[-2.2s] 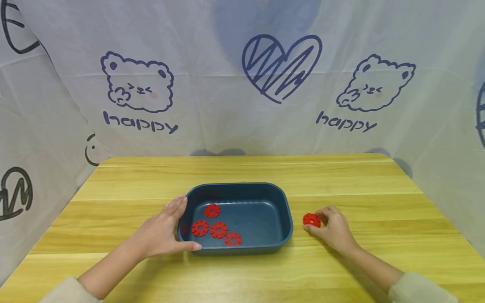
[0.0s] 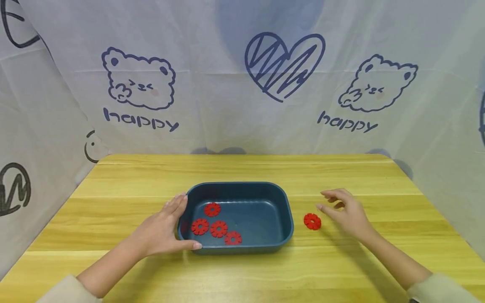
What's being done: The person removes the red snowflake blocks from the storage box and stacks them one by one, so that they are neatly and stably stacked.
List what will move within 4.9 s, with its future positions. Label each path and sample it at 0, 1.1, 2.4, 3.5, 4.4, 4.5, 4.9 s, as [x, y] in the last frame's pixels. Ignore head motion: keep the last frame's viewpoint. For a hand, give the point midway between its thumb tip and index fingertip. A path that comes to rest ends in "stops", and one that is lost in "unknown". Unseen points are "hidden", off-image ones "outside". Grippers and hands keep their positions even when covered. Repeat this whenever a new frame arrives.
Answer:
red snowflake block: [219, 229] [219, 229] [219, 229] [219, 228] [229, 211] [230, 209] [240, 203]
right hand: [313, 198] [261, 187] [223, 222] [222, 223] [232, 209] [234, 207] [243, 203]

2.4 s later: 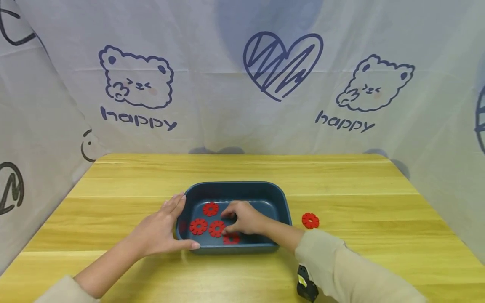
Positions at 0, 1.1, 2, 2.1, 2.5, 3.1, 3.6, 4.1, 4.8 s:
red snowflake block: [217, 229] [218, 227] [228, 210] [229, 208] [238, 202] [264, 203] [279, 198] [292, 199] [306, 209]
right hand: [221, 222] [220, 222] [231, 208] [233, 206] [242, 202] [265, 203] [280, 198] [293, 200] [306, 210]

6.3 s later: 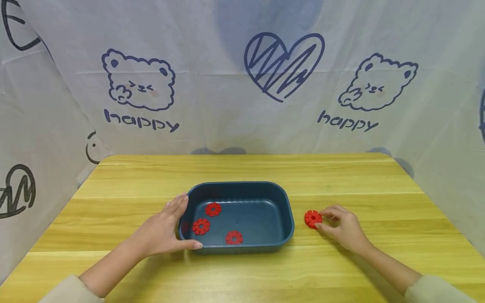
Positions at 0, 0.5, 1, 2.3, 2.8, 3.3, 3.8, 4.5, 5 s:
right hand: [313, 217] [312, 219] [311, 220] [312, 219] [307, 198] [287, 192] [262, 197] [235, 221] [236, 232]

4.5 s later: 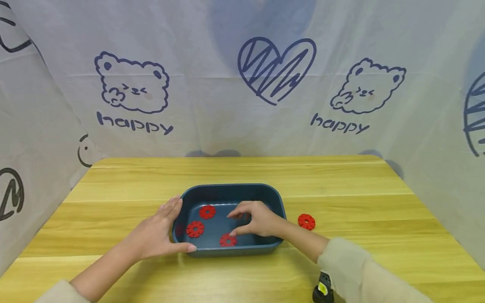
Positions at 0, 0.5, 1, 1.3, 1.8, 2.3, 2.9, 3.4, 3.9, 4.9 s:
red snowflake block: [228, 241] [228, 241] [228, 241] [228, 241] [228, 239] [230, 235] [235, 222] [245, 218] [255, 208] [281, 202]
right hand: [229, 223] [231, 234] [231, 235] [232, 235] [232, 234] [234, 229] [239, 218] [249, 215] [258, 207] [283, 202]

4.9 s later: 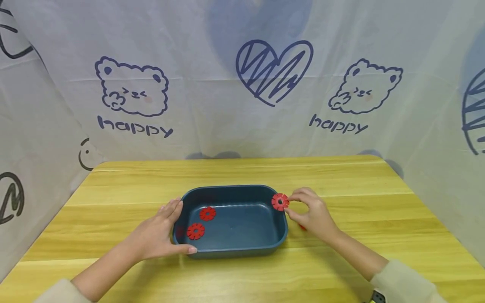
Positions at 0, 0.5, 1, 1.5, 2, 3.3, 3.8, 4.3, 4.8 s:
red snowflake block: [280, 202] [293, 205] [302, 212] [306, 219] stops
right hand: [283, 203] [295, 207] [303, 213] [308, 220] [308, 222] stops

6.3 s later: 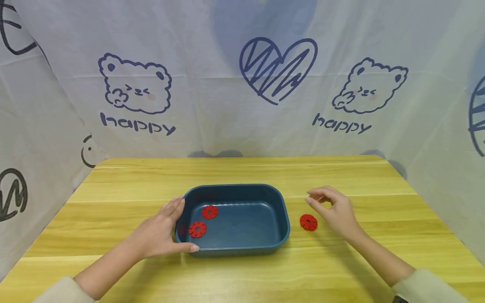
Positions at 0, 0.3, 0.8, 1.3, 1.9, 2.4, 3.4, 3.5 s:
right hand: [302, 195] [287, 192] [266, 190] [248, 189] [228, 189] [211, 196] [214, 212] [215, 212]

